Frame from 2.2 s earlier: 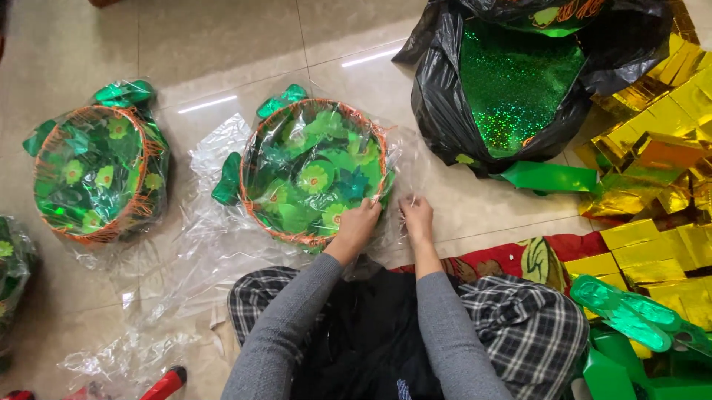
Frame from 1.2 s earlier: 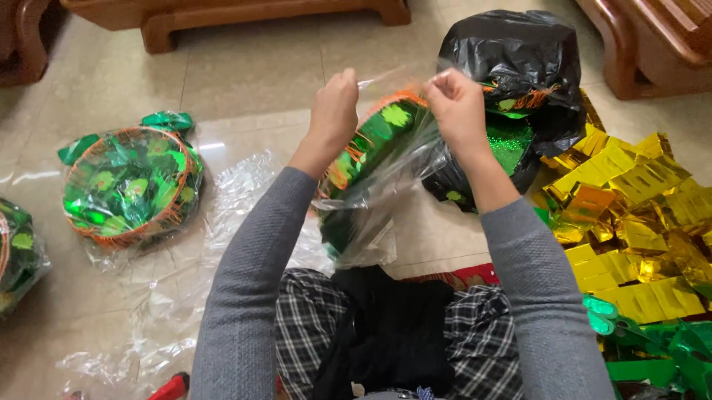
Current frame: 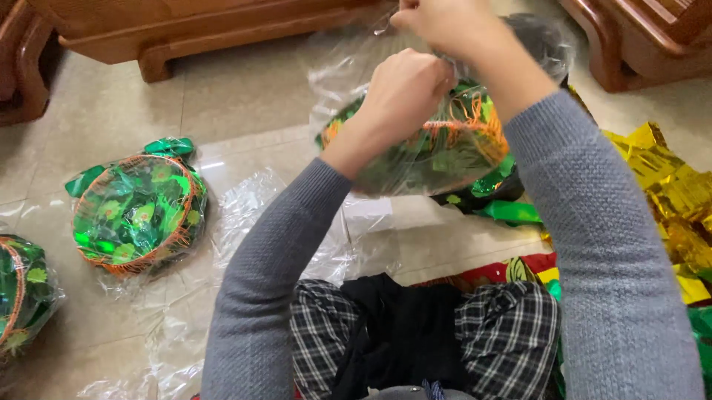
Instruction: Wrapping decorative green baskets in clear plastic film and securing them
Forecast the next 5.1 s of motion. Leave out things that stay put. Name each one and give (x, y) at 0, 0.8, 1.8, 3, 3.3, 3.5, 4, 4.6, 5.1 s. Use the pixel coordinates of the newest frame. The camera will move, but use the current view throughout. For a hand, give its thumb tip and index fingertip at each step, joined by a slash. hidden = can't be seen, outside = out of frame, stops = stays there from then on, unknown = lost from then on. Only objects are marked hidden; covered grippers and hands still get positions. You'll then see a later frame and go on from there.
green basket with orange rim in clear wrap: (417, 139) (414, 213) (395, 215) (418, 219) (421, 217) (423, 211) (426, 215) (419, 216) (417, 213)
left hand: (434, 85)/(426, 92) (413, 128)/(411, 142) (395, 144)/(390, 156) (422, 161)/(419, 165) (418, 177)/(417, 176) (412, 173)/(411, 170) (416, 175)/(416, 171) (411, 181)/(408, 178) (407, 165)/(401, 170)

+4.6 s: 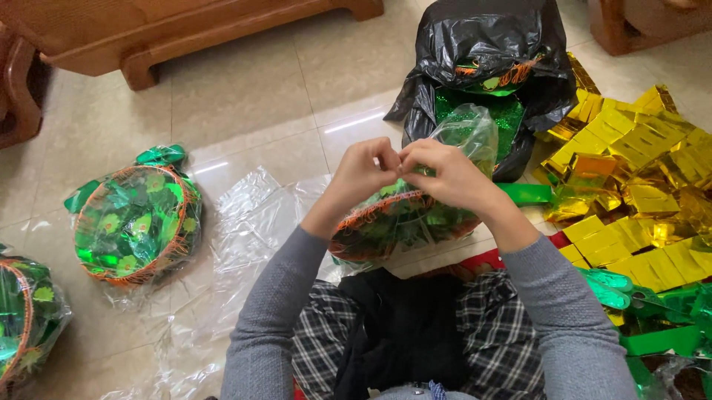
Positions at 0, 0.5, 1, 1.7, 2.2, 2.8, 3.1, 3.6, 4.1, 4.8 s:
green basket with orange rim in clear wrap: (403, 213) (402, 209) (408, 207) (391, 209) (249, 197) (153, 189) (131, 200) (85, 208) stops
clear plastic bag: (256, 242) (256, 242) (256, 242) (256, 242) (256, 242) (256, 242) (256, 242) (256, 242) (256, 242) (319, 207)
left hand: (398, 174)/(394, 171) (392, 157)/(386, 162) (356, 213)/(355, 183) (319, 195)/(314, 194) (265, 304)/(268, 307) (279, 312)/(270, 305) (283, 309)/(275, 301) (283, 307)/(274, 300) (283, 301)/(282, 300) (389, 240)/(391, 238)
right hand: (405, 175)/(405, 172) (403, 159)/(400, 159) (418, 163)/(417, 162) (410, 191)/(374, 152) unknown

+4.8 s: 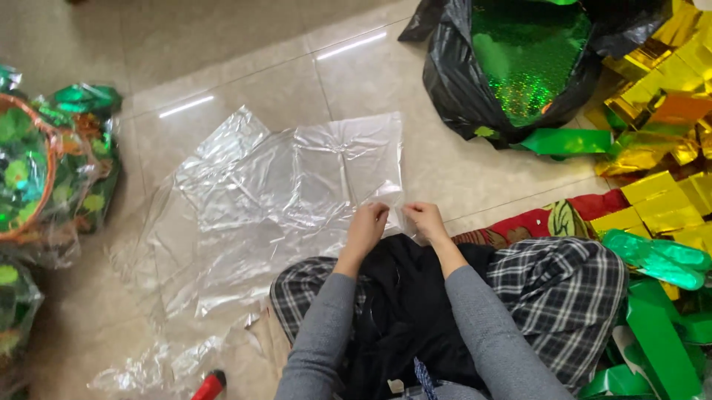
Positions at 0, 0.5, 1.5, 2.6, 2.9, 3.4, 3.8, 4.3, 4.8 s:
clear plastic bag: (289, 206) (294, 206) (292, 212) (301, 193) (271, 179) (317, 205) (339, 200) (339, 227) (311, 220)
left hand: (386, 211)/(389, 208) (397, 207)/(392, 210) (387, 213)/(385, 212) (229, 151)/(226, 147) (123, 80)/(121, 76) (303, 192)/(286, 165) (290, 198)/(281, 176) (337, 240)/(335, 225) (394, 267)/(383, 252)
right hand: (402, 208)/(403, 206) (389, 212)/(394, 212) (394, 203)/(395, 204) (360, 240)/(365, 237) (356, 228)/(358, 222) (352, 168)/(364, 167) (435, 147)/(435, 144) (400, 225)/(397, 224) (377, 243)/(379, 250)

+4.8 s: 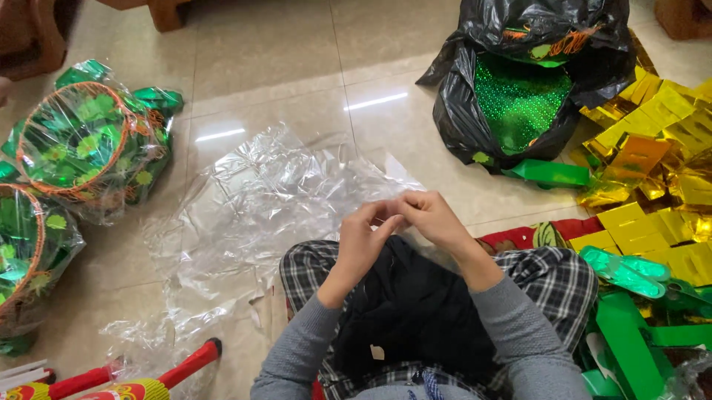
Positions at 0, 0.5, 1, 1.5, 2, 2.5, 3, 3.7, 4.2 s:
clear plastic bag: (334, 200) (341, 201) (338, 203) (377, 218) (391, 223) (371, 215) (384, 98) (376, 176) (373, 178)
left hand: (402, 218)/(394, 207) (367, 211)/(368, 210) (385, 218)/(381, 218) (336, 237)/(329, 232) (369, 220)/(392, 195) (323, 220)/(306, 208) (293, 193)/(298, 161) (333, 218)/(325, 196) (336, 217)/(322, 210)
right hand: (390, 204)/(390, 211) (402, 219)/(418, 224) (399, 223)/(423, 229) (471, 162)/(490, 170) (427, 204)/(422, 189) (435, 243)/(416, 235) (437, 148)/(431, 137) (570, 316)/(566, 298) outside

